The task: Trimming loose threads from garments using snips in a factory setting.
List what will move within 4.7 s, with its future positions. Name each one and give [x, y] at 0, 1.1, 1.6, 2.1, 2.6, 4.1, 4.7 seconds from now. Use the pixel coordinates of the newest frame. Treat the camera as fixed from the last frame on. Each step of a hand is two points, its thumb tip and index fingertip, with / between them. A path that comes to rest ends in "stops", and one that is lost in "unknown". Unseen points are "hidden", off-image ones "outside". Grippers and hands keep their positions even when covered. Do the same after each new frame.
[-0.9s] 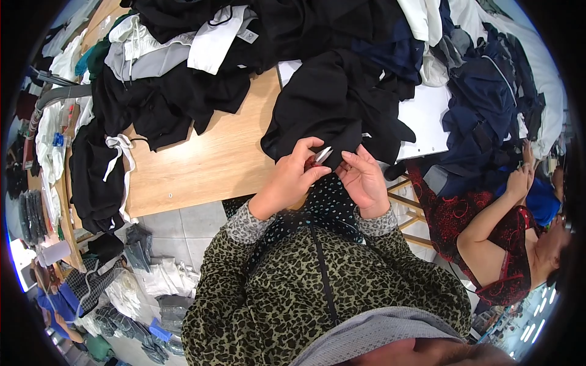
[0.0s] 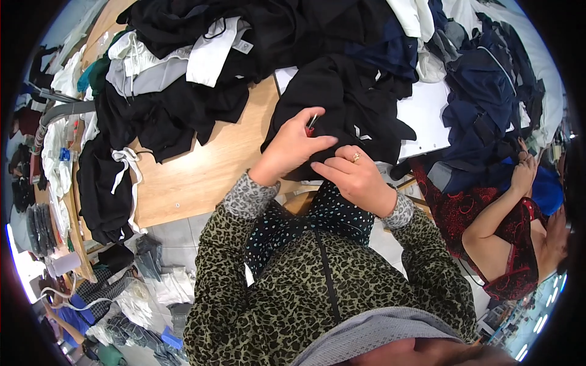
red-handled thread snips: [310, 126] [254, 171] [257, 182] [260, 178] [272, 173] hidden [301, 153]
left hand: [330, 134]/[317, 109] [276, 168]/[258, 141] [280, 178]/[262, 153] [282, 174]/[264, 152] [294, 175]/[284, 157] [330, 160]/[328, 158] [321, 154]/[322, 159]
right hand: [338, 171]/[321, 160] [364, 153]/[368, 158] [352, 158]/[344, 155] [358, 155]/[362, 151] [354, 156]/[364, 142] [343, 165]/[354, 146] [347, 162]/[357, 148]

